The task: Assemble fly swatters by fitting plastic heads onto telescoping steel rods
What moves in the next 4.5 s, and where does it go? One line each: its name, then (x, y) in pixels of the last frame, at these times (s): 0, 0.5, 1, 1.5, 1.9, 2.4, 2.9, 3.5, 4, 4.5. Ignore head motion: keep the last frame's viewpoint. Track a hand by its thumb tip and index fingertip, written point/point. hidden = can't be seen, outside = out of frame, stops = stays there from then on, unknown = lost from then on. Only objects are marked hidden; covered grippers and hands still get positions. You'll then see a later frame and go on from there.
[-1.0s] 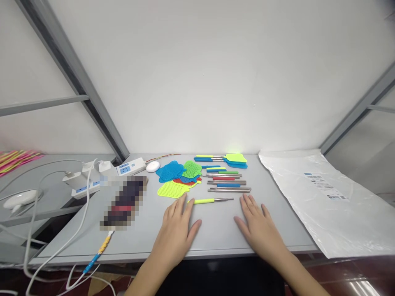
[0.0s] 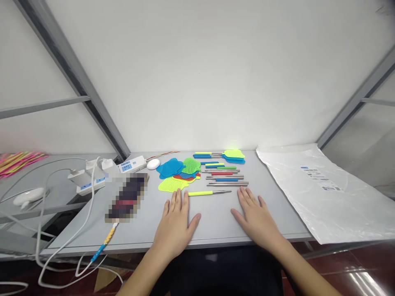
telescoping steel rod with yellow-green grip: (210, 193) (210, 193) (220, 188) (205, 181) (202, 180) (205, 181) (218, 178) (222, 182) (222, 184) (220, 186)
yellow-green mesh swatter head: (172, 185) (172, 185) (172, 185) (172, 185) (172, 185) (172, 185) (174, 184) (178, 197) (177, 208) (179, 220)
left hand: (197, 214)/(187, 192) (214, 199)/(214, 189) (218, 195)/(217, 197) (207, 187)/(207, 192) (202, 186)/(203, 192) (207, 185)/(205, 195) (181, 179)/(182, 184) (177, 196)/(178, 196) (197, 200)/(196, 190) (199, 198)/(197, 200)
right hand: (234, 209)/(238, 191) (233, 208)/(236, 191) (230, 185)/(229, 182) (214, 172)/(212, 171) (210, 171)/(208, 171) (209, 170)/(206, 174) (217, 168)/(212, 172) (217, 175)/(213, 181) (218, 176)/(210, 183) (215, 178)/(207, 185)

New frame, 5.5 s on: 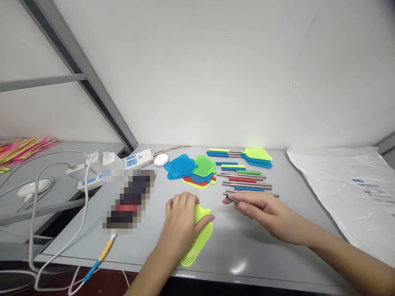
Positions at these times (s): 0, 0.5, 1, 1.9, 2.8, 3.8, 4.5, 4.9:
telescoping steel rod with yellow-green grip: (252, 210) (253, 208) (256, 207) (251, 209) (264, 214) (231, 210) stops
yellow-green mesh swatter head: (193, 234) (199, 244) (206, 246) (197, 247) (206, 193) (179, 189) stops
left hand: (211, 216)/(200, 207) (225, 224)/(208, 216) (230, 231)/(215, 222) (234, 243)/(211, 222) (203, 214)/(209, 207) (196, 192)/(199, 187) (196, 194)/(202, 189) (198, 195)/(206, 190)
right hand: (240, 205)/(224, 201) (236, 212)/(227, 206) (245, 216)/(232, 215) (234, 221)/(226, 222) (249, 213)/(240, 204) (247, 222)/(246, 222) (246, 223)/(244, 223) (243, 224)/(242, 226)

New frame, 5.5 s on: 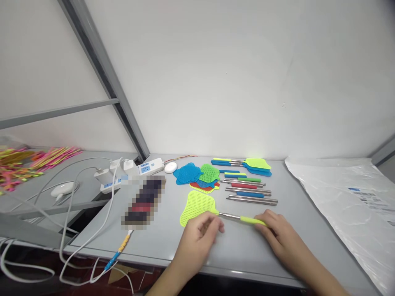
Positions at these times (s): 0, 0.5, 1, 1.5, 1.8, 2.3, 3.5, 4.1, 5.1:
telescoping steel rod with yellow-green grip: (243, 219) (246, 219) (251, 220) (238, 217) (238, 217) (243, 222) (251, 218) stops
yellow-green mesh swatter head: (198, 210) (199, 211) (204, 221) (195, 215) (195, 215) (199, 217) (207, 211) stops
left hand: (220, 219)/(225, 231) (220, 214)/(225, 217) (230, 228)/(232, 213) (211, 225)/(210, 201) (210, 225)/(210, 202) (214, 229)/(214, 206) (220, 225)/(225, 215) stops
right hand: (259, 225)/(252, 221) (258, 222)/(254, 221) (244, 235)/(241, 211) (259, 236)/(261, 208) (262, 232)/(259, 213) (256, 228)/(251, 214) (256, 219)/(253, 219) (265, 205)/(261, 204) (253, 181)/(250, 184)

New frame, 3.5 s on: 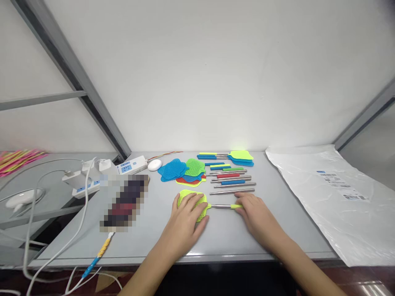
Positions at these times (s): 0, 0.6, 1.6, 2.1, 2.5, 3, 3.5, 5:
blue handle sleeve: (233, 183) (233, 183) (232, 183) (234, 185) (234, 186) (234, 186) (234, 186) (235, 196)
bare steel telescoping rod: (233, 192) (233, 191) (235, 187) (236, 188) (235, 190) (239, 196) (238, 201) (233, 190)
right hand: (239, 207)/(236, 207) (247, 194)/(244, 193) (236, 172)/(234, 176) (237, 174)/(235, 177) (233, 203)/(232, 199) (235, 210)/(236, 212) (244, 199)/(242, 202) (238, 189)/(237, 190)

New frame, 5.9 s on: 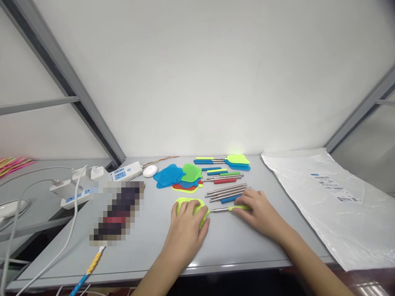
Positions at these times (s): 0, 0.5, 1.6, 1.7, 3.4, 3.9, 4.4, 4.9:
telescoping steel rod with yellow-green grip: (233, 208) (237, 207) (236, 211) (234, 213) (234, 211) (227, 215) (221, 209) (233, 217)
yellow-green mesh swatter head: (190, 214) (191, 212) (185, 198) (183, 196) (157, 205) (140, 211) (125, 212) (132, 223)
left hand: (206, 218)/(209, 211) (209, 215)/(215, 210) (207, 204)/(212, 201) (205, 202)/(210, 199) (198, 208)/(203, 208) (210, 211)/(215, 220) (190, 207)/(197, 207) (218, 213)/(223, 221)
right hand: (234, 210)/(237, 208) (237, 207)/(239, 209) (237, 215)/(232, 210) (235, 217)/(229, 209) (256, 214)/(253, 212) (251, 217)/(246, 217) (258, 211)/(253, 208) (248, 215)/(242, 216)

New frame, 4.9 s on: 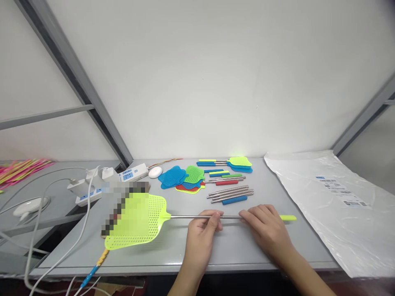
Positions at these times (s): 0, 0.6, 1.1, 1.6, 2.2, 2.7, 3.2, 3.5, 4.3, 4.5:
telescoping steel rod with yellow-green grip: (233, 217) (232, 215) (227, 220) (214, 220) (203, 192) (209, 186) (200, 194) (202, 194) (189, 196) (178, 194)
yellow-green mesh swatter head: (138, 220) (136, 214) (121, 225) (85, 229) (86, 202) (99, 191) (67, 197) (59, 193) (45, 195) (43, 187)
left hand: (218, 213)/(224, 221) (203, 209)/(209, 211) (222, 216)/(229, 228) (200, 213)/(210, 217) (200, 188)/(206, 205) (201, 188)/(207, 200) (212, 190)/(216, 205) (196, 188)/(202, 203) (205, 187)/(211, 203) (195, 185)/(201, 203)
right hand: (248, 216)/(242, 216) (252, 215)/(248, 215) (248, 221)/(245, 221) (247, 219)/(246, 220) (226, 192)/(226, 192) (234, 188)/(235, 188) (240, 195)/(240, 195) (256, 197)/(257, 196) (254, 199)/(257, 200) (254, 198)/(254, 196)

